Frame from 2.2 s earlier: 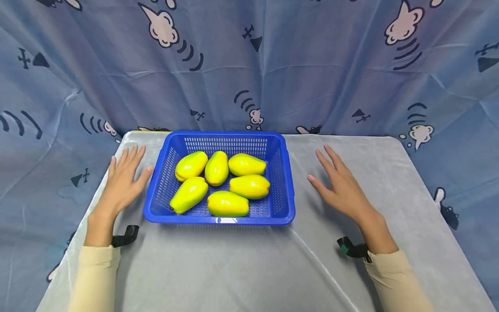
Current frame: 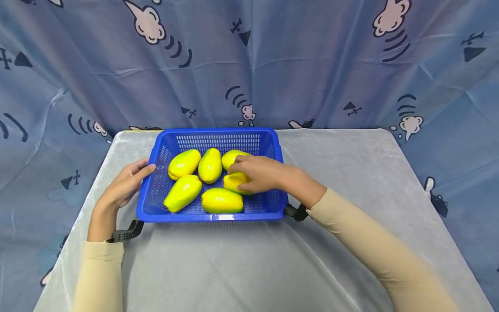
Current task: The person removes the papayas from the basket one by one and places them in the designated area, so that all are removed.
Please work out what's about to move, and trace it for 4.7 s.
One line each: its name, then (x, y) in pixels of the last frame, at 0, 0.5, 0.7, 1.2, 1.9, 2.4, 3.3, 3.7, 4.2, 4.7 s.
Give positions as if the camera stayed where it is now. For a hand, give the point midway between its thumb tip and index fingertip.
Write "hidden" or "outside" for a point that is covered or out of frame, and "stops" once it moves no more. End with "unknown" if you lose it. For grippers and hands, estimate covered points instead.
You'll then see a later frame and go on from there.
yellow-green papaya: (242, 183) (242, 182) (241, 181) (241, 182) (251, 161) (275, 154) (300, 161) (301, 164) (299, 168) (303, 173)
right hand: (241, 182) (242, 184) (241, 183) (245, 181) (258, 159) (285, 151) (311, 155) (312, 159) (310, 163) (311, 165)

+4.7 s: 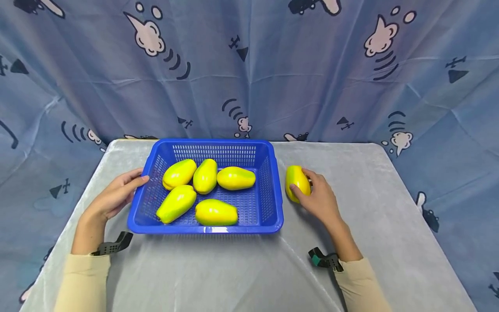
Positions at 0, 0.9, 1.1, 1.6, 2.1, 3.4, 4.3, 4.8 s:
right hand: (306, 177) (307, 177) (309, 174) (306, 168) (288, 154) (238, 173) (233, 179) (235, 178)

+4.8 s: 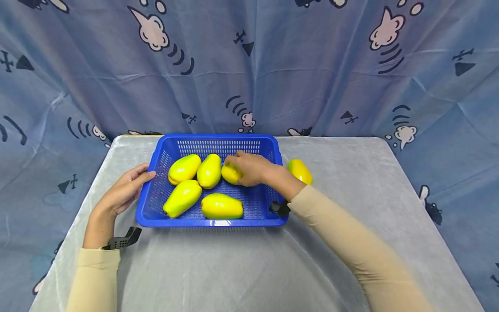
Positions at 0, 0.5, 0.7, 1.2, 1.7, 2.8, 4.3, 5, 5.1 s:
yellow-green papaya: (237, 172) (236, 175) (236, 172) (243, 166) (266, 159) (314, 158) (323, 167) (322, 173) (322, 174)
right hand: (240, 173) (240, 174) (240, 171) (248, 165) (276, 156) (327, 152) (334, 162) stops

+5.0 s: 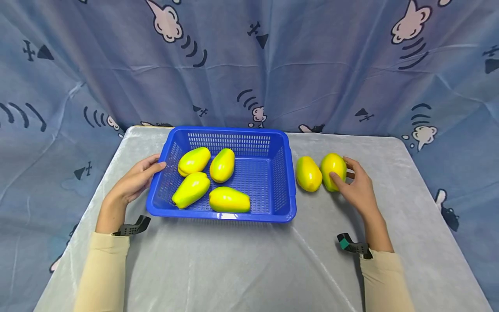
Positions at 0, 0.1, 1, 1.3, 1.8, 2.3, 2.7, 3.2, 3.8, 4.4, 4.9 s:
right hand: (345, 165) (345, 165) (344, 165) (344, 164) (337, 158) (303, 156) (281, 160) (261, 164) (245, 174) (230, 182) (227, 194)

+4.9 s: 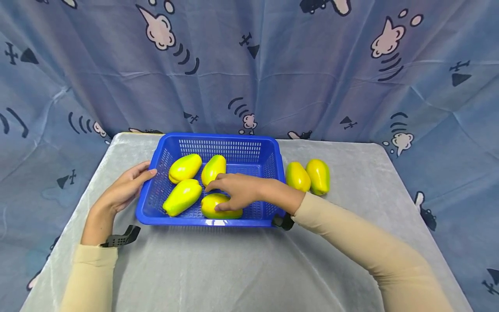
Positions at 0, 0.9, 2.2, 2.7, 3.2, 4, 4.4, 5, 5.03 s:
yellow-green papaya: (221, 206) (221, 207) (226, 197) (229, 187) (239, 174) (260, 164) (274, 162) (300, 163) (301, 163)
right hand: (219, 200) (220, 207) (230, 193) (234, 184) (246, 169) (271, 158) (287, 155) (313, 157) (315, 157)

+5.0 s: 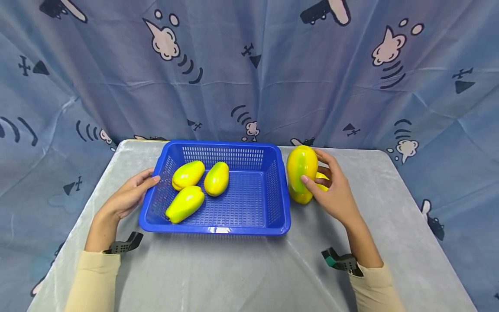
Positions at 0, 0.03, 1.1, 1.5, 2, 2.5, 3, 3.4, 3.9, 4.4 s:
yellow-green papaya: (302, 169) (303, 169) (341, 168) (348, 170) (348, 176) (347, 181) (345, 183) stops
right hand: (315, 163) (316, 163) (354, 161) (360, 164) (362, 169) (358, 173) (355, 175) (353, 175) (352, 175) (355, 170)

